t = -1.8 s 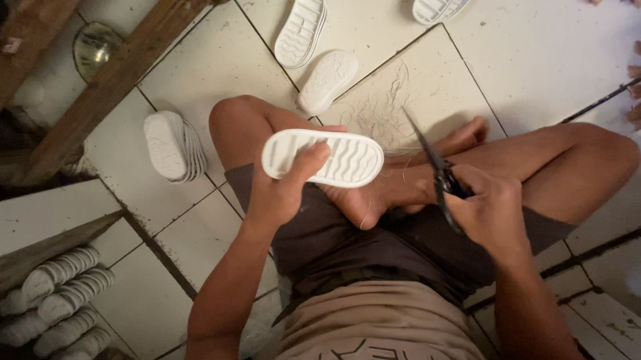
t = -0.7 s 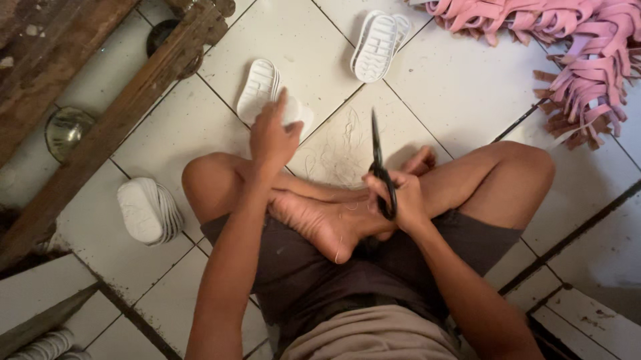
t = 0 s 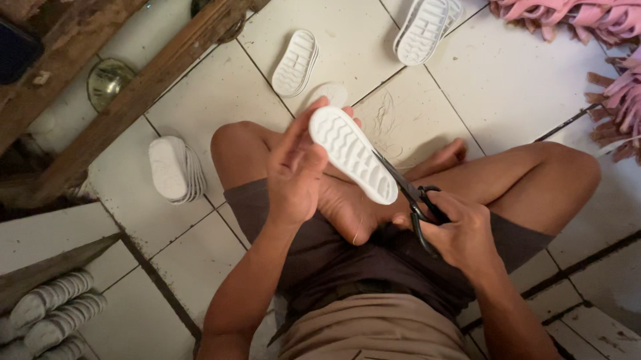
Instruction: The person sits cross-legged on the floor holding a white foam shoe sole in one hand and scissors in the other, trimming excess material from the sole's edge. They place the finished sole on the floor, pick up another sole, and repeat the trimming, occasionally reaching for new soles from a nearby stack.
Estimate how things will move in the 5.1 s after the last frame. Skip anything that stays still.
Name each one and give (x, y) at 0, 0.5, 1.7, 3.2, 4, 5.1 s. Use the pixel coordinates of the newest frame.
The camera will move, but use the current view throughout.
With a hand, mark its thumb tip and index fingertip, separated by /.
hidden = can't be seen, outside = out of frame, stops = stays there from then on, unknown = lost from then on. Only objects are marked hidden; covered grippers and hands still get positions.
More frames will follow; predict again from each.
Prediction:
black scissors: (411, 198) (406, 185) (422, 188) (428, 202) (414, 191) (415, 191)
white foam shoe sole: (353, 155) (366, 177) (342, 222) (327, 170) (354, 174) (366, 220)
left hand: (320, 148)/(322, 100) (341, 168)/(345, 127) (344, 166)/(382, 188) (353, 219)/(336, 144) (322, 189)/(342, 134) (336, 185)/(351, 158)
right hand: (403, 218)/(422, 197) (409, 206)/(426, 183) (419, 210)/(449, 198) (419, 229)/(452, 208) (409, 208)/(433, 192) (428, 211)/(439, 189)

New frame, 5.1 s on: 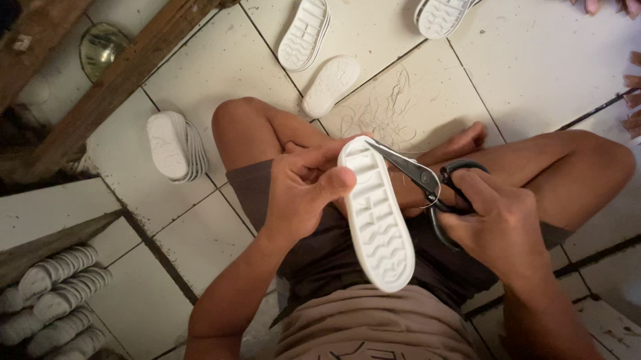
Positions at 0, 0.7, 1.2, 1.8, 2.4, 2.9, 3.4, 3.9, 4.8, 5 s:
black scissors: (429, 182) (434, 167) (437, 145) (432, 159) (416, 187) (436, 197) (453, 193) (443, 185) (430, 186) (428, 173)
white foam shoe sole: (376, 214) (346, 210) (366, 166) (330, 159) (300, 138) (311, 146) (326, 164) (345, 203) (367, 173) (376, 194)
left hand: (346, 176)/(363, 145) (395, 183)/(408, 220) (382, 194)/(385, 141) (357, 181)/(351, 136) (336, 151)/(321, 103) (363, 152)/(329, 82) (373, 158)/(348, 95) (348, 122)/(374, 135) (384, 229)/(390, 156) (373, 237)/(396, 183)
right hand: (441, 203)/(455, 181) (412, 198)/(412, 201) (417, 160)/(412, 178) (420, 176)/(412, 189) (395, 210)/(403, 201) (415, 218)/(425, 213) (429, 223)/(456, 181) (430, 217)/(467, 193) (435, 212)/(455, 187) (437, 200)/(455, 175)

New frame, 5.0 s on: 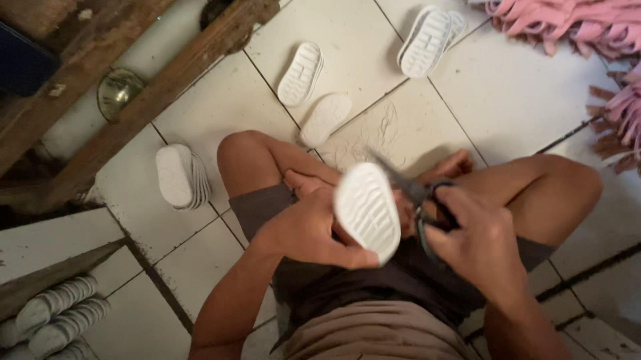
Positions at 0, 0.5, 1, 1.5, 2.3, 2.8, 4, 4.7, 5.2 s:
black scissors: (417, 193) (421, 192) (437, 108) (398, 155) outside (437, 198) (410, 193) (431, 202) (433, 205)
white foam shoe sole: (368, 212) (369, 185) (431, 48) stops
white foam shoe sole: (299, 74) (299, 74) (299, 74) (309, 78) (343, 186) (334, 157) (364, 223) (351, 257) (341, 261)
left hand: (368, 253)/(387, 203) (358, 171)/(361, 165) (330, 98)/(318, 78) (316, 80)/(302, 74) (306, 144)/(325, 120) (279, 138)/(283, 99) (346, 200)/(340, 146) (340, 191)/(374, 181) (343, 177)/(379, 202)
right hand: (426, 218)/(441, 194) (390, 212)/(404, 224) (419, 107)/(407, 120) (384, 154)/(382, 160) outside/(613, 101) (426, 212)/(433, 217) (418, 219)/(437, 193) (437, 228)/(457, 212) (437, 229)/(459, 211)

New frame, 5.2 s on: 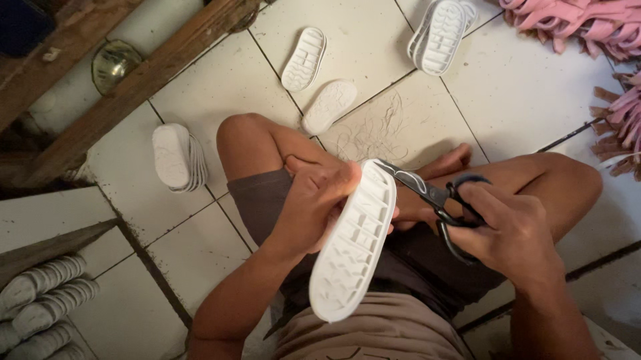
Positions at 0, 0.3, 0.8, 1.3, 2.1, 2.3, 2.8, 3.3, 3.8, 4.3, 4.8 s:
black scissors: (436, 197) (436, 200) (442, 168) (441, 196) (431, 207) (432, 208) (416, 199) (434, 172) (416, 170) (417, 179) (412, 185)
white foam shoe sole: (354, 241) (338, 237) (350, 221) (316, 155) (326, 160) (337, 160) (373, 188) (377, 184) (382, 233) (371, 237) (356, 173)
left hand: (349, 162)/(383, 190) (353, 165)/(381, 194) (381, 215)/(399, 187) (356, 195)/(340, 138) (359, 212)/(333, 130) (361, 214)/(352, 144) (369, 246)/(383, 185) (352, 204)/(375, 137) (372, 214)/(392, 180) (378, 216)/(398, 190) (332, 164)/(342, 125)
right hand: (438, 221)/(462, 204) (434, 223)/(461, 202) (414, 200)/(412, 208) (423, 213)/(428, 219) (416, 238)/(451, 217) (422, 237)/(449, 212) (419, 220)/(438, 201) (405, 200)/(398, 202) (399, 189)/(392, 188) (399, 196)/(397, 194) (396, 203)/(394, 201)

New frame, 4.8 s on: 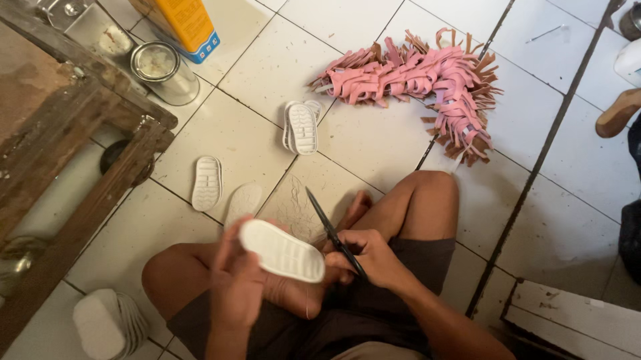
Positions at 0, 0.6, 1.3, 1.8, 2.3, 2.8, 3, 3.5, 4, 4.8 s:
black scissors: (335, 238) (349, 231) (347, 233) (355, 234) (360, 240) (351, 226) (341, 215) (357, 250) (353, 243) (342, 245)
white foam shoe sole: (282, 251) (298, 238) (311, 268) (303, 289) (287, 303) (289, 296) (295, 277) (245, 276) (259, 264) (286, 249)
left hand: (258, 254)/(255, 218) (263, 239)/(259, 196) (280, 255)/(286, 218) (274, 251)/(300, 229) (282, 248)/(314, 265) (315, 245)/(343, 249) (315, 283)/(306, 237) (299, 273)/(267, 225) (301, 288)/(269, 234) (283, 234)/(292, 225)
right hand: (328, 259)/(329, 258) (358, 259)/(368, 223) (359, 252)/(364, 228) (363, 253)/(372, 231) (361, 260)/(376, 244) (341, 263)/(343, 256) (333, 245)/(336, 259) (353, 283)/(368, 246) (359, 266)/(371, 238) (330, 271)/(331, 269)

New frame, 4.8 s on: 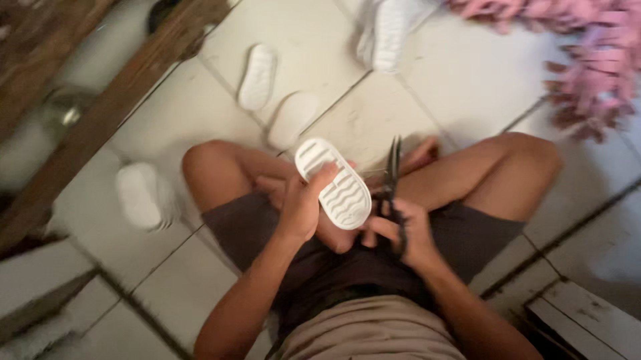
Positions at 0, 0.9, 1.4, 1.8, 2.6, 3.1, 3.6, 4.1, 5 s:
black scissors: (392, 195) (384, 156) (397, 195) (389, 188) (399, 184) (408, 188) (406, 173) (407, 202) (402, 200)
white foam shoe sole: (333, 183) (392, 36) stops
white foam shoe sole: (257, 77) (291, 100) (312, 163) (348, 195) (343, 233) (332, 246) (330, 232) (277, 203) (327, 196)
left hand: (332, 165)/(342, 158) (305, 111)/(284, 76) (274, 146)/(269, 94) (323, 178)/(312, 127) (326, 191)/(353, 173) (327, 183)/(364, 202) (358, 178)/(384, 212) (332, 222)/(303, 153) (352, 239)/(352, 178)
right hand: (370, 218)/(371, 216) (372, 164)/(373, 169) (390, 218)/(405, 185) (390, 209)/(403, 187) (393, 205)/(422, 195) (407, 211)/(437, 200) (384, 208)/(388, 207) (391, 229)/(402, 201) (402, 225)/(422, 198)

